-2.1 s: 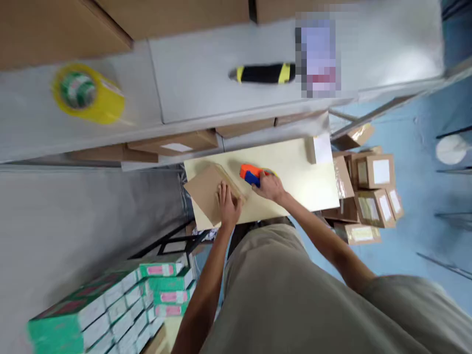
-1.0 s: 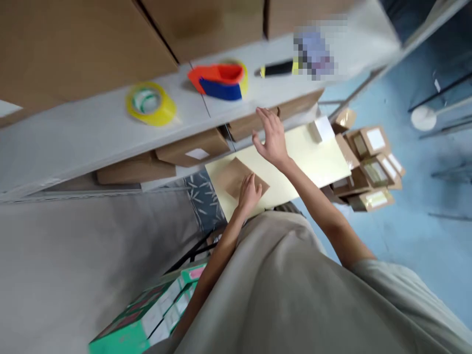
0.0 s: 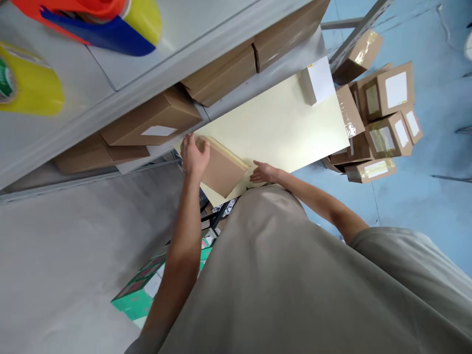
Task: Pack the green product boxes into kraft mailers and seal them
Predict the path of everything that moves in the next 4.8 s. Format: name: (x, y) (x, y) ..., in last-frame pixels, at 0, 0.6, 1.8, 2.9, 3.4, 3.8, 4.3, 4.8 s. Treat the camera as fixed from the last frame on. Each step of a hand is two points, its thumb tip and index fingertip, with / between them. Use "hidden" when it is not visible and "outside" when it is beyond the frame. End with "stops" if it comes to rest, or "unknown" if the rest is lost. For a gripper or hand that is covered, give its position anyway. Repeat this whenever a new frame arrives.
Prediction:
taped kraft mailer box: (220, 167) (237, 156) (244, 148) stops
white shipping label: hidden hidden hidden hidden hidden hidden (328, 86) (329, 101)
left hand: (209, 145)/(199, 136) (217, 165)/(216, 167) (240, 174)/(229, 163) (290, 125)/(284, 104) (290, 128)/(286, 111) (299, 119)/(298, 101) (311, 111)/(314, 90) (303, 114)/(309, 99)

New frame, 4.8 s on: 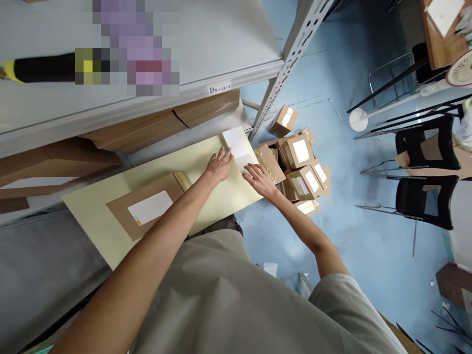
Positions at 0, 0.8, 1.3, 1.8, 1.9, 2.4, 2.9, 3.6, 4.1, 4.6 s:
white shipping label: (245, 162) (259, 171) (210, 196) (137, 242) (123, 251) (58, 281) (22, 285) (14, 291) (20, 285) (5, 306)
left hand: (226, 170)/(234, 157) (232, 166)/(237, 156) (204, 198)/(205, 202) (122, 254)/(142, 247) (104, 265)/(129, 254) (31, 299)/(75, 277) outside/(41, 316) outside/(31, 325) outside/(40, 316) (7, 329)/(48, 303)
right hand: (247, 177)/(242, 176) (260, 184)/(258, 188) (217, 177)/(221, 176) (133, 225)/(154, 215) (116, 239)/(141, 226) (41, 280)/(86, 252) (46, 268)/(81, 241) (46, 271)/(73, 246) (44, 269)/(74, 240) (47, 283)/(70, 268)

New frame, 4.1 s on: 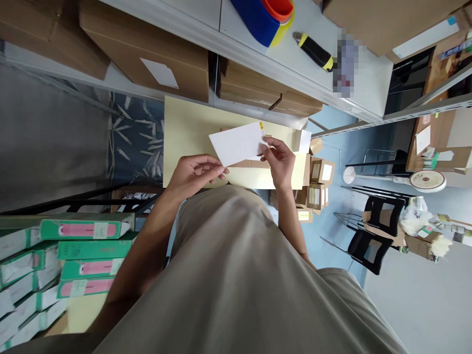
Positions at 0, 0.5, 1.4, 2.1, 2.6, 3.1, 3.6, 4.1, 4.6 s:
white shipping label: (237, 145) (226, 151) (231, 151) (244, 156) (239, 148) (247, 157) (252, 163) (250, 170) (251, 164)
left hand: (228, 169)/(223, 170) (235, 164)/(228, 166) (172, 157)/(171, 157) unknown
right hand: (262, 144)/(259, 138) (246, 153)/(245, 153) (251, 157)/(249, 160) (257, 156)/(256, 161) (240, 164)/(236, 164) (264, 155)/(262, 156) (266, 159)/(263, 164) (268, 175)/(266, 179) (267, 163)/(266, 168)

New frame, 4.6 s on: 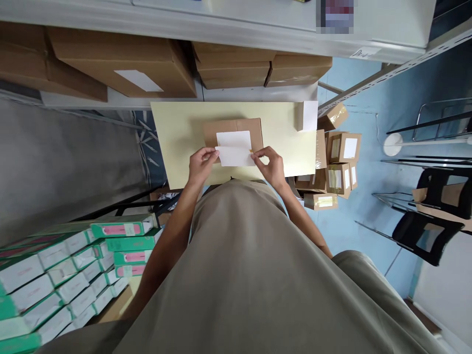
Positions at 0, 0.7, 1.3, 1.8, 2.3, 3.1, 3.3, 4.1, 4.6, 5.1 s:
white shipping label: (235, 156) (234, 140) stops
left hand: (220, 150)/(215, 152) (218, 138)/(217, 137) stops
right hand: (250, 153)/(252, 159) (247, 137)/(252, 142) stops

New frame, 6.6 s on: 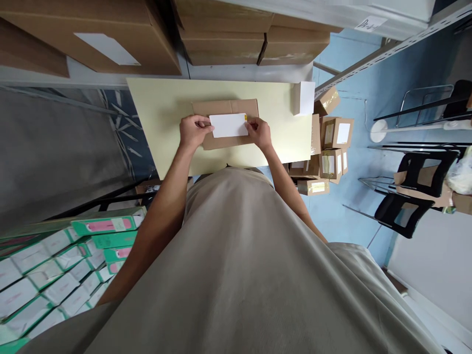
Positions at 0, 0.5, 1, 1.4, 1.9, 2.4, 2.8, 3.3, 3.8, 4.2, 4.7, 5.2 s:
taped kraft mailer box: (227, 124) (227, 124) (227, 124) (227, 124) (227, 124) (227, 124) (227, 124) (227, 124) (227, 124) (235, 136) (252, 164) (286, 176)
left hand: (213, 129)/(210, 121) (216, 138)/(208, 124) (213, 138)/(208, 124) (214, 135)/(208, 123) (210, 123)/(206, 120) (215, 125)/(205, 119) (225, 140)/(221, 125) (227, 145)/(214, 124) (221, 152)/(194, 130) (219, 151)/(188, 133) (234, 168)/(231, 159) (274, 174)/(268, 167)
right hand: (242, 120)/(245, 126) (244, 122)/(245, 126) (243, 123)/(245, 127) (244, 120)/(246, 120) (207, 151)/(209, 126) (227, 137)/(233, 116) (225, 145)/(227, 122) (223, 141)/(227, 117) (249, 146)/(257, 127) (258, 144)/(264, 129) (271, 175)/(277, 163) (304, 187)/(303, 185)

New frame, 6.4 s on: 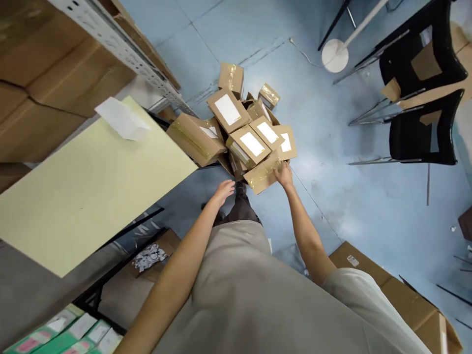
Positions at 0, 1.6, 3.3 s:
left hand: (237, 182)/(234, 181) outside outside
right hand: (273, 168)/(277, 161) outside/(91, 352) (96, 351)/(101, 340)

